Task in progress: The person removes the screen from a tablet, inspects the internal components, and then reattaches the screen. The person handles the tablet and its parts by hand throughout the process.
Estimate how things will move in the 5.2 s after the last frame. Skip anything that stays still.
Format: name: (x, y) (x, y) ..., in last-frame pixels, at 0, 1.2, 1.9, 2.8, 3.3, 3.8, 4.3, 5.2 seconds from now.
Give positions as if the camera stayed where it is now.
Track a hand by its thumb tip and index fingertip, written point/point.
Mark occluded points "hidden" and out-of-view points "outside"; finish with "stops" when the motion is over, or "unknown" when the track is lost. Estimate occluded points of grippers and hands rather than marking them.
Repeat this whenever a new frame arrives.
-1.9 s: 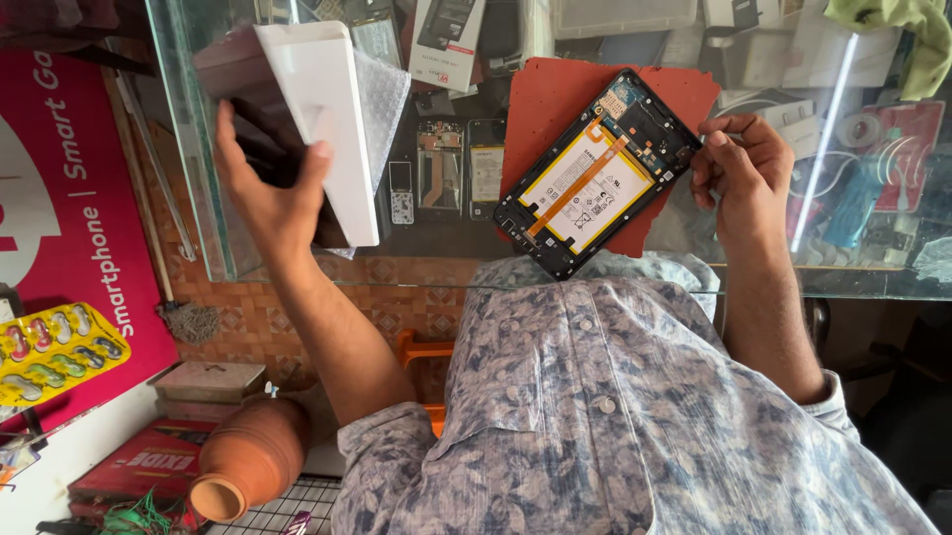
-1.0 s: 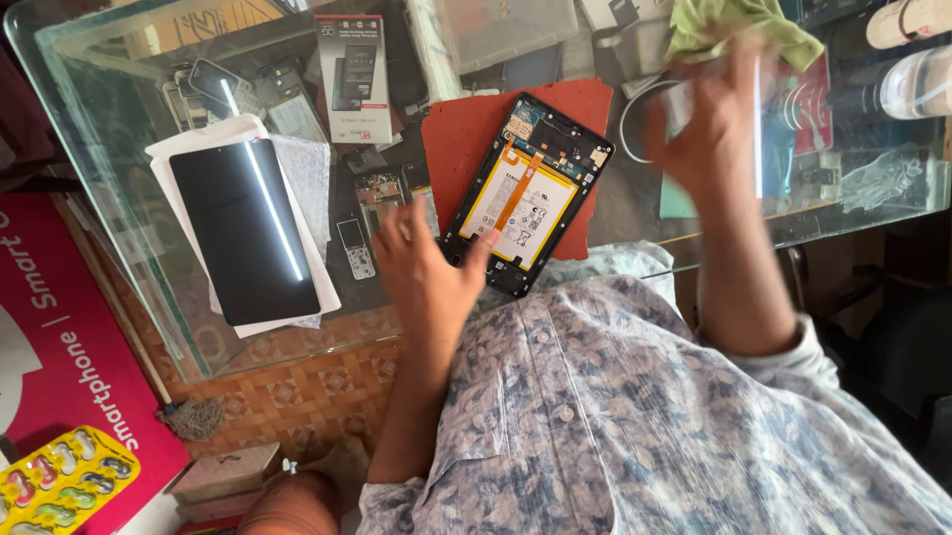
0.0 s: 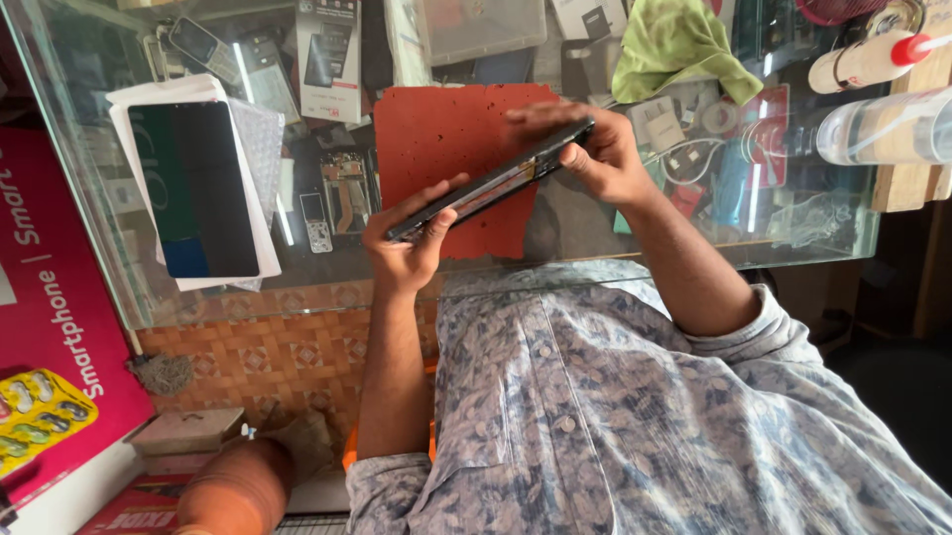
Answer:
opened tablet body with battery: (491, 181) (494, 170) (480, 169) (495, 152) (507, 152) (549, 172) (558, 180) (515, 161)
left hand: (452, 212)/(443, 184) (447, 201)/(443, 183) (432, 195)/(426, 180) (449, 197)/(444, 170) (460, 204)/(451, 180) (570, 334)/(529, 201) (578, 329)/(539, 216) (478, 263)/(463, 175)
right hand: (565, 159)/(544, 134) (543, 147)/(551, 141) (541, 163)/(533, 125) (514, 166)/(541, 93) (497, 147)/(546, 100) (559, 111)/(516, 94) (568, 119)/(514, 89) (531, 122)/(537, 63)

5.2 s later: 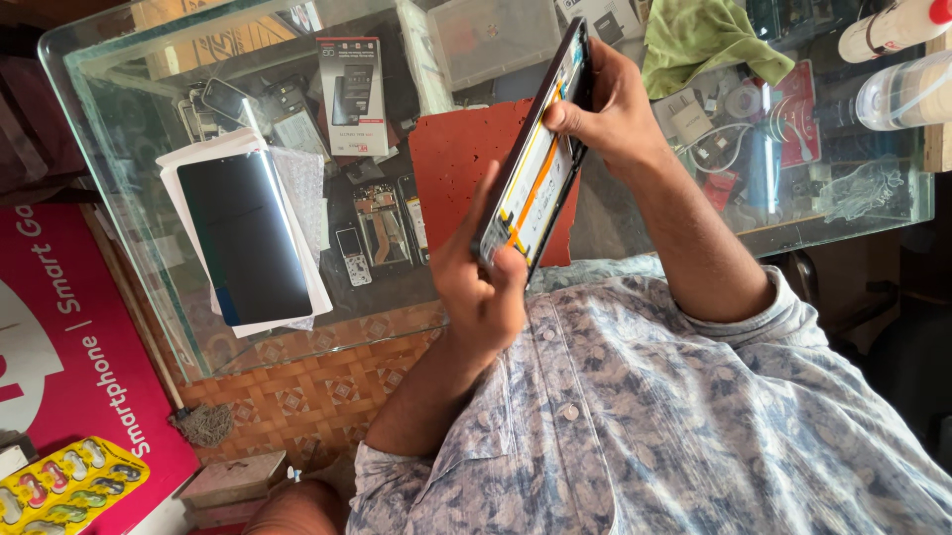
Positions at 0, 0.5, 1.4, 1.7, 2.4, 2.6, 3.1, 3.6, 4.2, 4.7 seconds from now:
opened tablet body with battery: (535, 160) (552, 155) (589, 177) (577, 175) (492, 152) (496, 151) (498, 145) (568, 144) (590, 150) (543, 170)
left hand: (515, 252)/(491, 173) (499, 257)/(516, 166) (608, 304)/(590, 227) (595, 283)/(561, 203) (369, 175)/(398, 168) (379, 186)/(408, 195) (389, 192)/(428, 208) (571, 282)/(537, 188) (592, 270)/(558, 183) (502, 210)/(496, 165)
right hand: (550, 117)/(549, 64) (563, 120)/(555, 72) (590, 85)/(552, 111) (590, 93)/(543, 114) (615, 63)/(570, 91) (604, 62)/(561, 109) (603, 55)/(552, 93) (600, 17)/(562, 75) (612, 37)/(577, 94) (669, 21)/(571, 57)

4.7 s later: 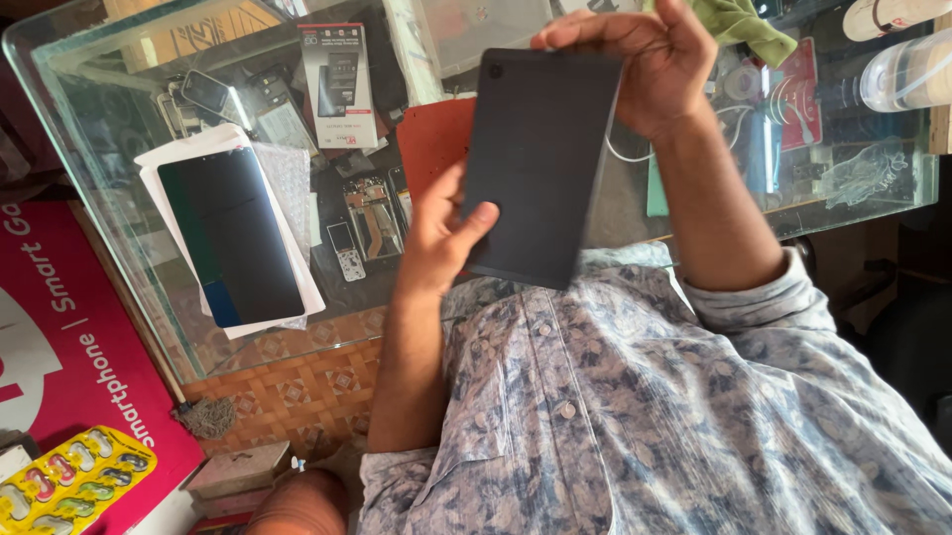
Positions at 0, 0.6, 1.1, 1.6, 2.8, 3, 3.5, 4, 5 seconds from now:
opened tablet body with battery: (538, 163) (508, 148) (512, 150) (510, 149) (546, 156) (556, 165) (556, 170) (524, 176) (543, 201)
left hand: (497, 206)/(490, 158) (468, 187)/(442, 157) (473, 193)/(450, 174) (476, 199)/(451, 174) (566, 249)/(539, 146) (571, 255)/(560, 146) (596, 269)/(560, 144) (509, 138)/(453, 44) (511, 192)/(508, 182)
right hand: (669, 5)/(567, 45) (550, 146)/(553, 83) (546, 139)/(549, 90) (539, 142)/(542, 52) (546, 28)/(528, 72) (535, 28)/(549, 70) (527, 32)/(541, 74) (534, 147)/(516, 94) (546, 200)/(533, 178)

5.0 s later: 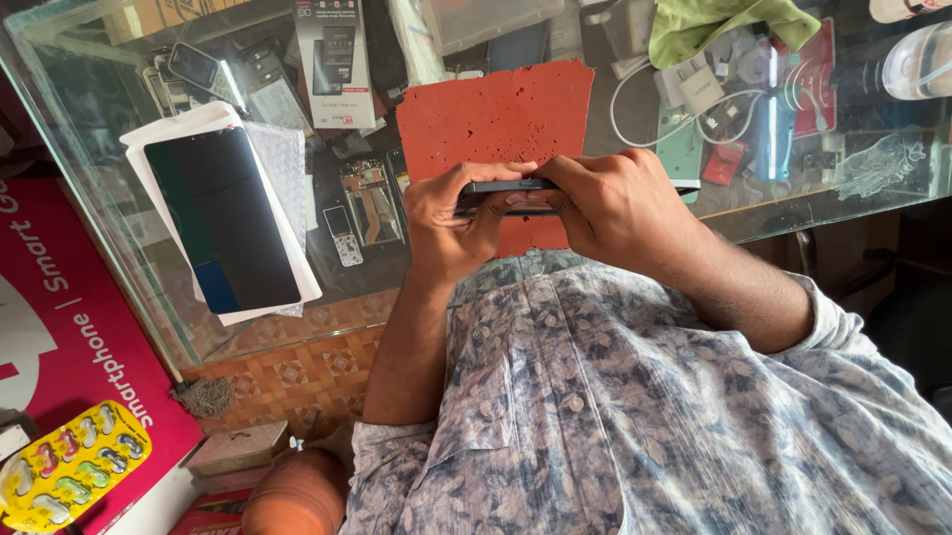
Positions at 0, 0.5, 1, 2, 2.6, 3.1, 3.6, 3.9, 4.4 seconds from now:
opened tablet body with battery: (550, 193) (548, 198) (556, 184) (468, 155) (468, 152) (483, 143) (486, 161) (473, 167) (466, 172)
left hand: (516, 183)/(513, 174) (509, 182)/(511, 170) (510, 184)/(503, 161) (416, 21)/(456, 39) (425, 16)/(459, 38) (415, 28)/(463, 26) (282, 180)/(147, 196) (288, 201)/(156, 203) (284, 194)/(164, 209)
right hand: (553, 193)/(540, 169) (551, 198)/(550, 176) (552, 187)/(557, 175) (492, 254)/(503, 173) (499, 227)/(506, 172) (541, 209)/(534, 133) (590, 166)/(588, 129) (581, 146)/(589, 170) (577, 140)/(614, 173)

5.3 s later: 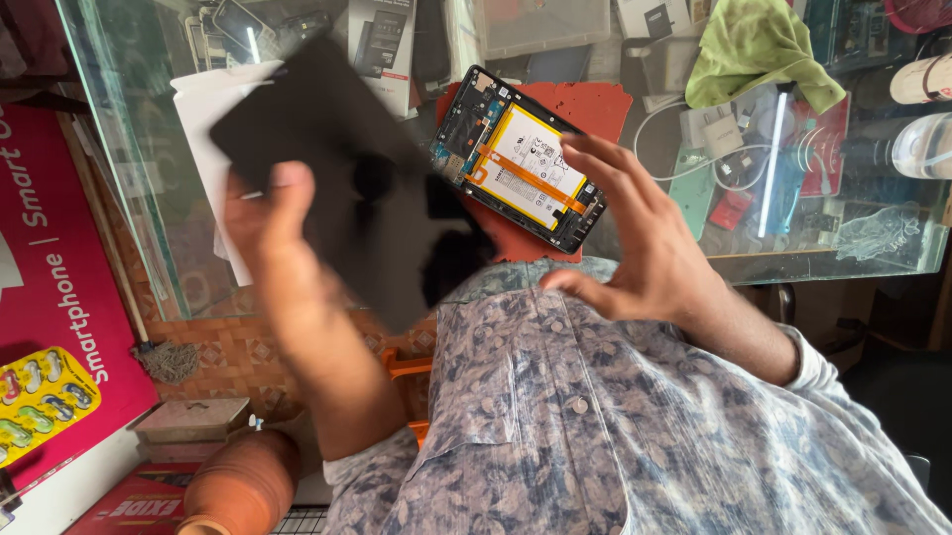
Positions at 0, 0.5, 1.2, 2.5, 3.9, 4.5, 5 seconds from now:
opened tablet body with battery: (524, 160) (524, 160) (524, 160) (524, 160) (529, 163) (501, 182) (482, 175)
black tablet screen panel: (351, 181) (495, 130) (495, 146) (496, 159) (531, 157) (499, 179) (469, 174)
left hand: (302, 176)/(265, 142) (458, 131)/(450, 117) (391, 157)/(412, 150) (419, 165)/(424, 149) (444, 158)/(430, 118) (490, 155)/(459, 50) (446, 132)/(497, 83)
right hand: (543, 290)/(579, 157) (535, 221)/(552, 96) (545, 229)/(552, 133) (534, 238)/(535, 155) (603, 198)/(612, 182) (562, 237)/(528, 186) (519, 322)/(519, 262)

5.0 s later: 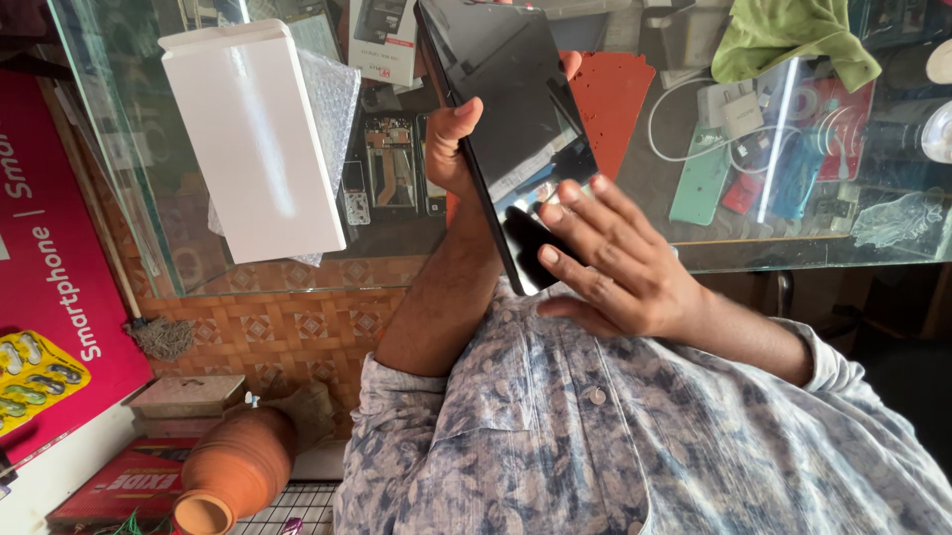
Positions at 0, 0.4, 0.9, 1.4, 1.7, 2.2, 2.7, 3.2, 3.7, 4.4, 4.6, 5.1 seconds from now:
opened tablet body with battery: (506, 149) (509, 158) (507, 160) (509, 158) (510, 154) (537, 141) (629, 145) (841, 119) (805, 141) (564, 158) (575, 164) (521, 170)
black tablet screen panel: (510, 141) (518, 149) (518, 149) (518, 149) (517, 146) (529, 138) (593, 149) (691, 118) (720, 114) (651, 123) (603, 131) (576, 146)
left hand: (467, 102)/(523, 50) (463, 93)/(504, 51) (465, 89)/(489, 41) (462, 91)/(523, 70) (463, 90)/(528, 63) (439, 77)/(527, 0) (623, 133)/(553, 19) (732, 99)/outside (662, 143)/outside (510, 212)/(463, 128) (488, 178)/(473, 94) (507, 163)/(496, 136)
right hand: (537, 306)/(541, 243) (568, 248)/(548, 233) (583, 253)/(548, 233) (584, 260)/(548, 227) (561, 252)/(543, 226) (553, 265)/(525, 231) (594, 250)/(586, 122) (704, 211)/(674, 90) (680, 225)/(749, 88) (629, 231)/(690, 78) (600, 238)/(643, 93) (590, 247)/(626, 96)

